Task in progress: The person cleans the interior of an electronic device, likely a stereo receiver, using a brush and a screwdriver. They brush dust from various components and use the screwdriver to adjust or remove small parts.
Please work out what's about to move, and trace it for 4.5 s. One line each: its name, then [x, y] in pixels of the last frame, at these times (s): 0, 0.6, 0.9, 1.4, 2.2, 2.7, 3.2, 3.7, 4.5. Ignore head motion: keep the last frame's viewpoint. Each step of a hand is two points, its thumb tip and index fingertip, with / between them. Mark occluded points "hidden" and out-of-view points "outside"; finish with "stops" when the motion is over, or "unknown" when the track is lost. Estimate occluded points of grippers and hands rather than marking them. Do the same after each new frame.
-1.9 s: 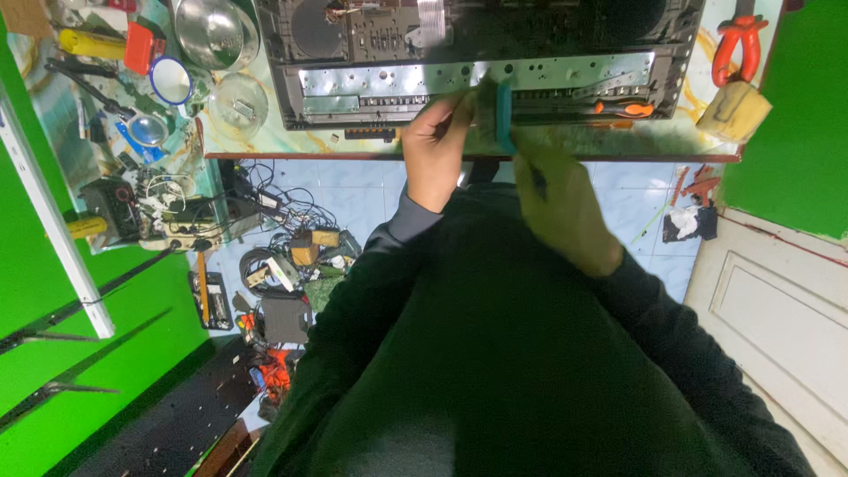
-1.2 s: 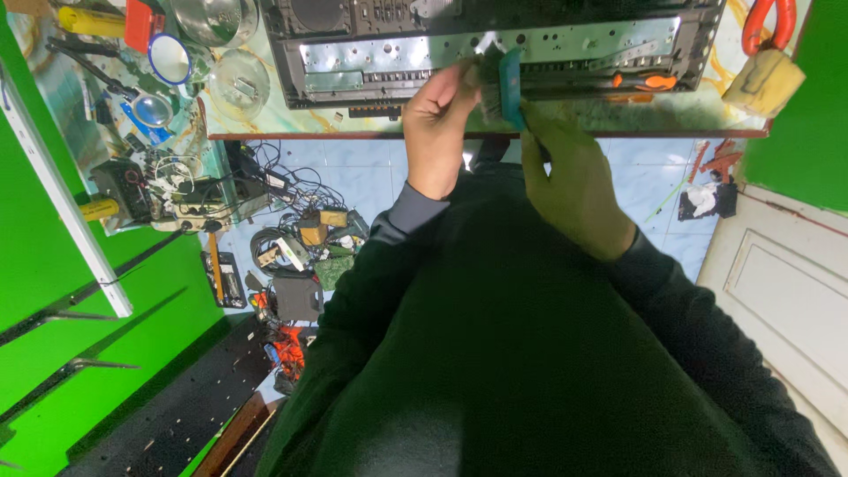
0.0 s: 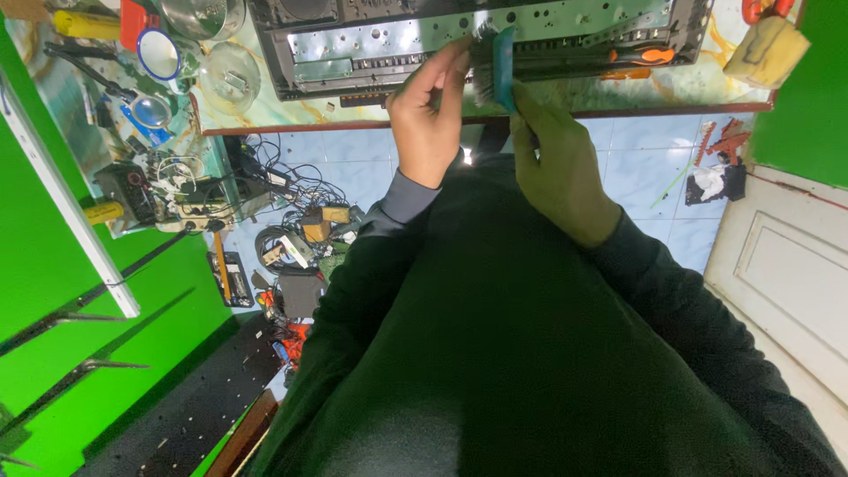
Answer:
blue cleaning brush: [500, 66] [490, 85] [491, 78] [504, 71] [499, 79] [506, 77] [516, 48] [361, 54] [271, 40]
small dark plastic part: [473, 50] [464, 63] [466, 56] [472, 64] [471, 61] [471, 70] [483, 90] hidden hidden
left hand: [453, 70]/[459, 41] [456, 72]/[459, 56] [454, 69]/[455, 42] [467, 72]/[471, 47] [458, 72]/[465, 45] [465, 89]/[472, 56] [476, 110]/[487, 85] [416, 103]/[424, 85] [304, 86]/[302, 79]
right hand: [516, 120]/[513, 81] [511, 135]/[507, 103] [510, 130]/[508, 98] [524, 121]/[516, 89] [524, 130]/[514, 101] [528, 125]/[522, 104] [534, 116]/[531, 76] [406, 123]/[395, 81] [399, 81]/[400, 70]

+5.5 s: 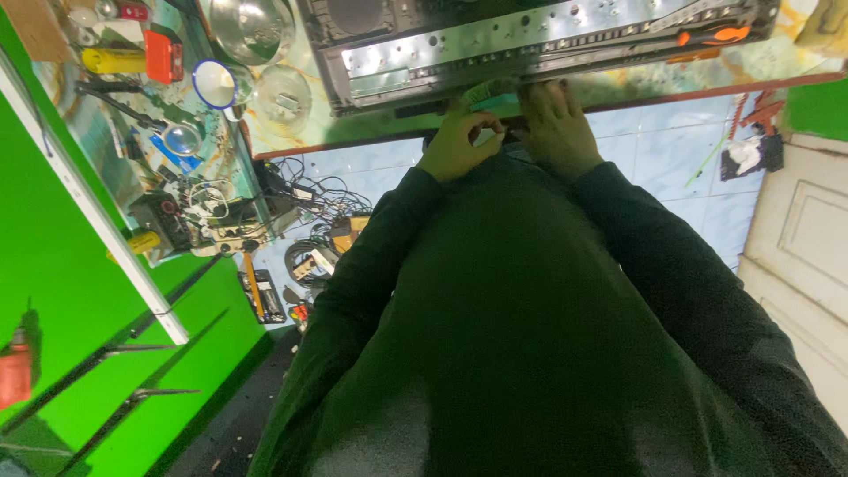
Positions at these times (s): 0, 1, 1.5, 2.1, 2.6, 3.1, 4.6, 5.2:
blue cleaning brush: [490, 99] [516, 107] [365, 127] [301, 128] [345, 110] [428, 60] [485, 102] [467, 120]
small dark plastic part: hidden hidden hidden [385, 115] [398, 113] [469, 96] hidden hidden
left hand: [500, 141]/[498, 133] [525, 145]/[521, 134] [388, 156]/[381, 146] [325, 149]/[328, 140] [368, 135]/[375, 123] [451, 87]/[464, 72] [496, 128]/[492, 119] [488, 141]/[478, 133]
right hand: [514, 132]/[524, 88] [560, 128]/[559, 117] [436, 134]/[433, 115] [380, 135]/[386, 130] [399, 121]/[396, 107] [491, 93]/[477, 91] [510, 133]/[507, 128] [511, 137]/[505, 123]

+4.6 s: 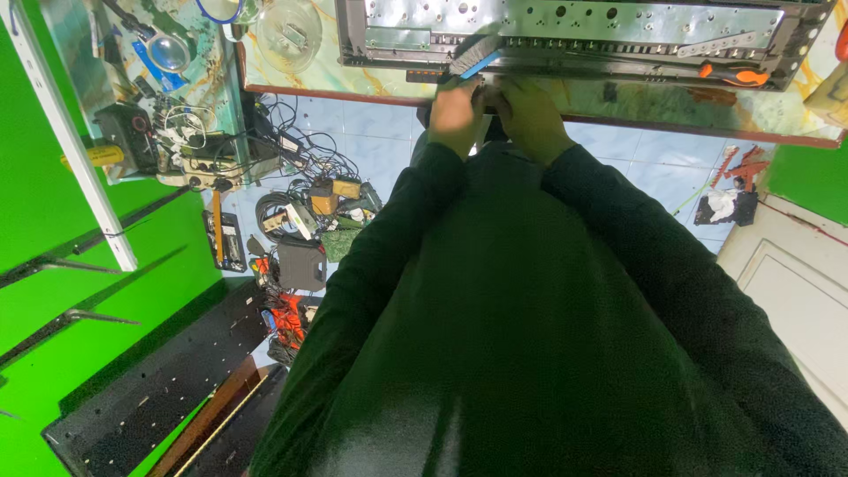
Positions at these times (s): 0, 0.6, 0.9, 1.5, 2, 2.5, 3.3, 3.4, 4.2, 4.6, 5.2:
blue cleaning brush: [477, 61] [454, 76] [432, 74] [394, 68] [423, 86] [438, 90] [380, 88] [389, 92] [426, 88] [430, 90] [398, 88]
left hand: [483, 92]/[480, 82] [471, 105]/[463, 94] [450, 98]/[447, 95] [412, 93]/[413, 98] [431, 117]/[432, 101] [445, 119]/[442, 99] [391, 104]/[390, 98] [394, 108]/[393, 97] [411, 122]/[418, 96] [416, 123]/[427, 95] [399, 111]/[394, 104]
right hand: [495, 100]/[494, 94] [495, 105]/[492, 88] [482, 101]/[481, 91] [450, 95]/[451, 86] [467, 100]/[469, 88] [466, 95]/[467, 83] [458, 94]/[459, 82] [459, 94]/[461, 79] [467, 89]/[465, 74] stops

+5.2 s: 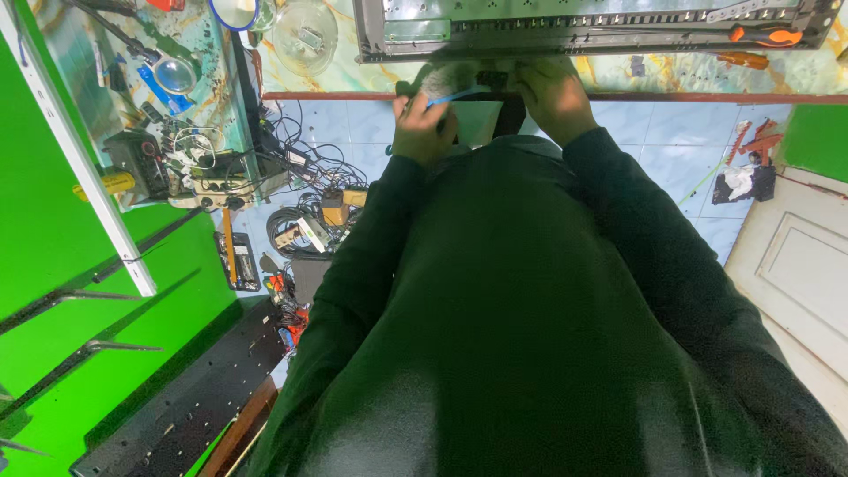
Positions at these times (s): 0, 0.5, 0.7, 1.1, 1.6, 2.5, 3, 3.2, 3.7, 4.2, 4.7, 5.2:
blue cleaning brush: [450, 89] [484, 100] [481, 98] [482, 96] [473, 98] [457, 101] [464, 45] [473, 8] outside outside outside outside
black button strip with orange dots: [488, 78] [481, 75] [479, 74] [476, 74] [475, 74] [477, 74] [511, 82] stops
left hand: [451, 112]/[447, 105] [469, 133]/[474, 121] [468, 130]/[477, 110] [471, 128]/[476, 107] [464, 130]/[463, 124] [454, 130]/[454, 121] [481, 73]/[495, 35] [511, 52]/outside [595, 35]/outside [655, 1]/outside outside [709, 8]/outside
right hand: [522, 87]/[521, 74] [519, 86]/[517, 69] [521, 91]/[522, 69] [523, 89]/[526, 69] [521, 88]/[521, 71] [519, 81]/[522, 69] [539, 81]/[531, 71] [507, 118]/[517, 64] [597, 78]/[609, 46] [722, 22]/outside outside outside

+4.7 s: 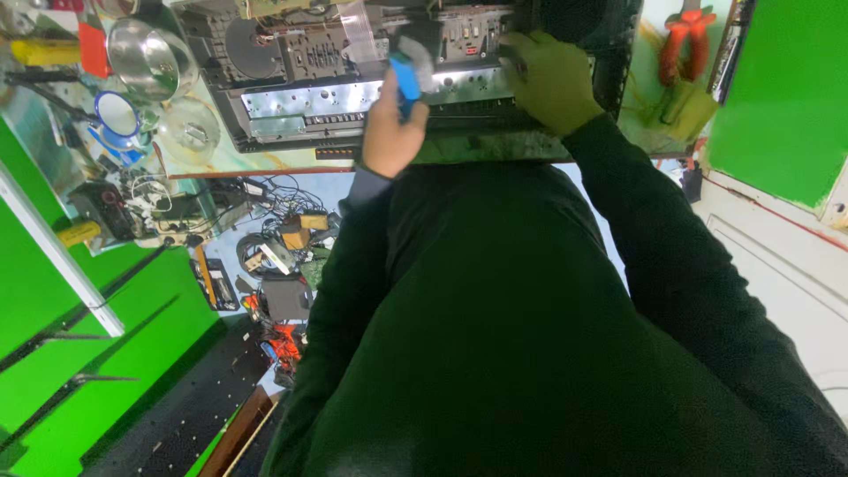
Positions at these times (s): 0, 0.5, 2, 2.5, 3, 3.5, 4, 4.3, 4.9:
blue cleaning brush: [407, 76] [428, 86] [425, 95] stops
small dark plastic part: [507, 56] [509, 36] hidden hidden hidden hidden hidden hidden hidden
left hand: [418, 106]/[403, 63] [441, 115]/[435, 79] [441, 121]/[426, 87] [443, 124]/[427, 88] [442, 123]/[426, 85] [442, 124]/[426, 89] [443, 124]/[433, 92] stops
right hand: [506, 64]/[505, 40] [509, 58]/[511, 34] [504, 52]/[507, 36] [507, 50]/[504, 35] [513, 54]/[508, 37] [507, 49]/[512, 40] [506, 49]/[516, 34] [507, 44]/[513, 40] [512, 47]/[525, 59]

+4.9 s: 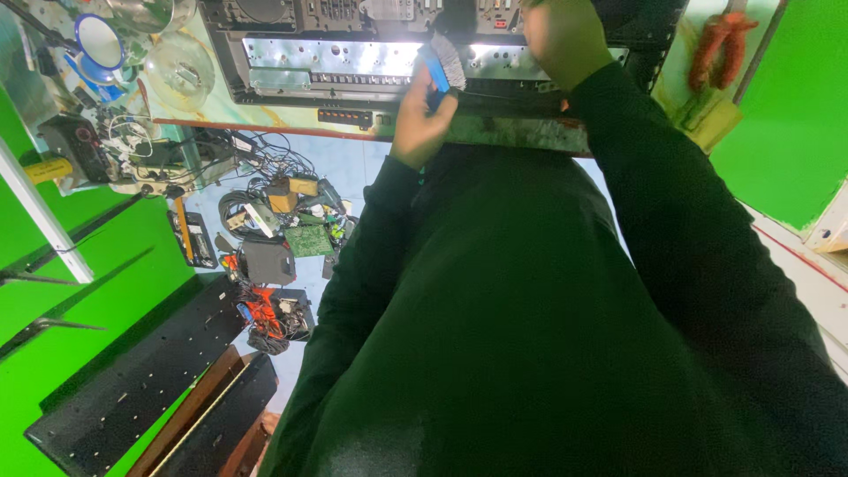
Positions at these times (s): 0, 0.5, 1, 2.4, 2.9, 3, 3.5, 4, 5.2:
blue cleaning brush: [440, 66] [441, 71] [443, 71] [436, 61] [474, 34] [474, 33] [420, 41] [412, 41] [410, 47]
left hand: [451, 95]/[447, 58] [452, 97]/[447, 59] [454, 97]/[453, 65] [465, 84]/[464, 69] [510, 51]/[532, 54] [508, 48]/[536, 58] [459, 45]/[471, 47] [452, 48]/[466, 57] [447, 47]/[466, 53]
right hand: [531, 22]/[543, 37] [524, 11]/[538, 13] [526, 16]/[540, 18] [557, 16]/[569, 16] [536, 43]/[530, 39] [528, 47]/[522, 43] [538, 32]/[541, 29] [528, 31]/[535, 23] unknown

